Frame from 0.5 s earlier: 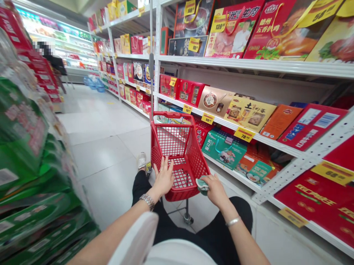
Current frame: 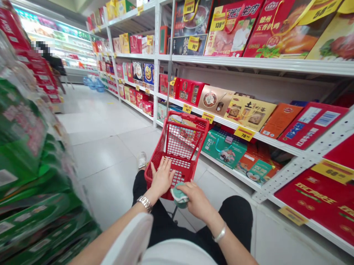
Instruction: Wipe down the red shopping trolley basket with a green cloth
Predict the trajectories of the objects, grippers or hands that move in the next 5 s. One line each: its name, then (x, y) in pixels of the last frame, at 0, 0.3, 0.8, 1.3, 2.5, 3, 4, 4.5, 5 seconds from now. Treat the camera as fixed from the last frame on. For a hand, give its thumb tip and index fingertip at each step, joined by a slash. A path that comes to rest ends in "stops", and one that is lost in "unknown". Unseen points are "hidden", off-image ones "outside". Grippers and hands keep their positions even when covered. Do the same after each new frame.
red shopping trolley: (176, 155) (178, 158) (185, 162) (190, 160) (198, 160) (187, 154) (173, 151) (178, 151) (181, 155)
green cloth: (179, 195) (183, 180) (214, 153) (219, 153) (263, 168) (234, 175) (226, 148) (225, 150) (216, 167)
left hand: (155, 171)/(155, 162) (156, 178)/(156, 168) (157, 184)/(159, 173) (145, 167)/(149, 158) (165, 156)/(165, 152) (191, 160)/(189, 154) (180, 171)/(178, 161) (167, 167)/(170, 160) (147, 148)/(151, 144)
right hand: (170, 199)/(158, 194) (176, 184)/(162, 180) (203, 155)/(195, 153) (207, 157)/(201, 155) (246, 173)/(237, 162) (222, 180)/(205, 170) (214, 154)/(201, 149) (212, 157)/(202, 152) (205, 172)/(190, 163)

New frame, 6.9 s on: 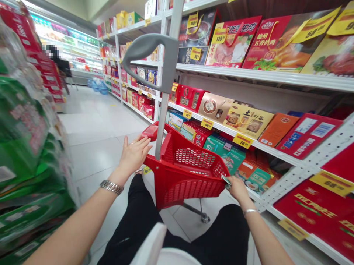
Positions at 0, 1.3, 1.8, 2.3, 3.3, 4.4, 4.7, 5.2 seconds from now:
red shopping trolley: (184, 169) (185, 161) (185, 164) (184, 158) (175, 164) (187, 171) stops
green cloth: (227, 182) (185, 203) (200, 203) (186, 204) (179, 201) (223, 159) (216, 168) (175, 188)
left hand: (133, 145)/(136, 141) (176, 173)/(171, 175) (160, 172)/(161, 170) (169, 179)/(171, 172) (143, 171)/(146, 163) (153, 183)/(154, 173) (152, 180)/(151, 171) (140, 169)/(140, 167)
right hand: (213, 185)/(207, 180) (176, 218)/(166, 191) (195, 212)/(181, 196) (168, 212)/(159, 198) (168, 207)/(160, 200) (211, 162)/(203, 158) (203, 173)/(195, 167) (161, 196)/(152, 183)

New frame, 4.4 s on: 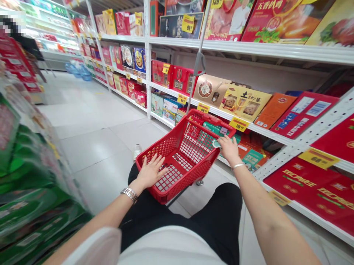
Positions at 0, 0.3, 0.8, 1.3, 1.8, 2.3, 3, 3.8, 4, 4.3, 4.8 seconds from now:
red shopping trolley: (183, 156) (183, 157) (184, 156) (180, 156) (180, 157) (177, 152) (180, 148) (181, 151) (179, 153) (177, 155) (181, 153)
green cloth: (218, 143) (211, 152) (172, 173) (177, 171) (230, 146) (221, 152) (199, 169) (231, 147) (225, 149) (209, 161) (212, 168)
left hand: (149, 170)/(150, 160) (148, 167)/(147, 159) (136, 158)/(136, 155) (134, 158)/(135, 154) (138, 156)/(135, 151) (139, 145)/(138, 141) (184, 167)/(181, 144) (164, 153)/(169, 147) (150, 148)/(157, 142) (142, 145)/(147, 134) (158, 153)/(161, 141)
right hand: (206, 147)/(198, 143) (198, 157)/(191, 152) (158, 181)/(149, 170) (167, 173)/(158, 165) (218, 152)/(210, 148) (212, 160)/(201, 150) (193, 173)/(177, 158) (215, 149)/(207, 144) (211, 152)/(202, 144) (198, 163)/(188, 150) (199, 174)/(188, 158)

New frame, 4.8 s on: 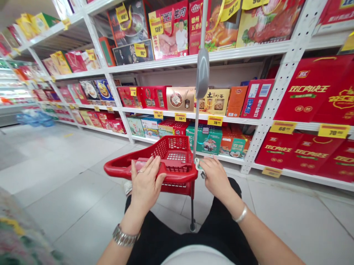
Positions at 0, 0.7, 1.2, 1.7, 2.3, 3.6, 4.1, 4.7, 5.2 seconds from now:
red shopping trolley: (168, 163) (170, 170) (170, 176) (166, 176) (164, 177) (159, 160) (163, 168) stops
green cloth: (200, 166) (193, 173) (186, 172) (204, 165) (173, 176) (177, 184) (187, 193) (184, 195) (178, 196)
left hand: (145, 173)/(145, 159) (143, 190)/(142, 168) (114, 185)/(122, 170) (94, 175)/(101, 166) (92, 175)/(101, 165) (154, 170)/(154, 167) (137, 176)/(139, 172) (154, 192)/(152, 182) (145, 194)/(142, 185)
right hand: (191, 176)/(176, 165) (181, 180)/(169, 165) (176, 176)/(166, 170) (190, 167)/(184, 164) (163, 179)/(153, 172) (168, 190)/(156, 177) (178, 191)/(168, 191) (168, 203)/(158, 199) (165, 206)/(154, 202)

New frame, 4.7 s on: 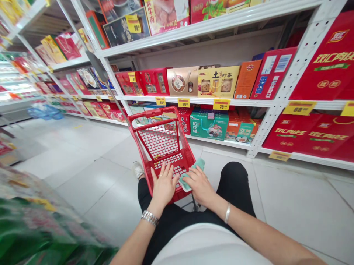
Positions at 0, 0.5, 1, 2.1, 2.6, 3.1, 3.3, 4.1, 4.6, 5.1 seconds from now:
red shopping trolley: (166, 152) (166, 152) (167, 152) (180, 153) (184, 146) (180, 149) (179, 150) (175, 153) (182, 148) (194, 152)
green cloth: (190, 178) (184, 180) (175, 183) (210, 119) (194, 144) (193, 145) (216, 124) (205, 135) (203, 143) (212, 148)
left hand: (160, 176)/(158, 167) (152, 178)/(148, 170) (147, 176)/(147, 169) (151, 175)/(147, 166) (138, 164)/(136, 160) (148, 166)/(146, 161) (145, 167)/(145, 162) (141, 171)/(143, 168) (167, 177)/(163, 169) (155, 163)/(149, 155)
right hand: (174, 186)/(164, 182) (171, 188)/(161, 185) (164, 190)/(155, 187) (193, 125)/(192, 125) (177, 155)/(174, 152) (181, 156)/(172, 151) (205, 135)/(199, 131) (190, 148)/(184, 143) (192, 155)/(183, 151) (197, 157)/(191, 154)

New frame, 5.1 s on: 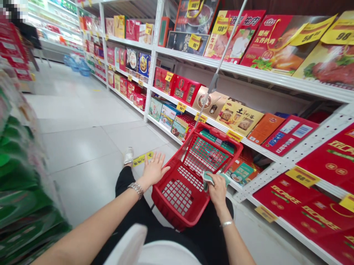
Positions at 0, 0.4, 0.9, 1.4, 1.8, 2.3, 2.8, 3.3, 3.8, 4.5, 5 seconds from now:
red shopping trolley: (192, 175) (195, 178) (196, 178) (197, 175) (197, 174) (194, 169) (194, 169) (185, 166) (181, 162) (173, 164) (171, 161)
green cloth: (211, 180) (206, 172) (182, 142) (163, 174) (163, 202) (181, 206) (184, 193) (220, 164) (203, 161) (218, 161) (219, 161)
left hand: (152, 166)/(149, 156) (153, 171)/(151, 164) (154, 176)/(146, 164) (141, 164)/(137, 153) (154, 171)/(148, 163) (147, 158)/(144, 150) (164, 174)/(162, 165) (156, 174)/(156, 162) (145, 156)/(145, 150) (136, 155)/(137, 155) (135, 147)/(136, 146)
right hand: (193, 181)/(188, 175) (190, 173)/(185, 167) (168, 142)/(165, 139) (146, 180)/(139, 177) (155, 211)/(140, 201) (172, 215)/(156, 213) (170, 191)/(163, 180) (208, 161)/(202, 157) (189, 160)/(185, 159) (205, 161)/(203, 160) (203, 161)/(198, 161)

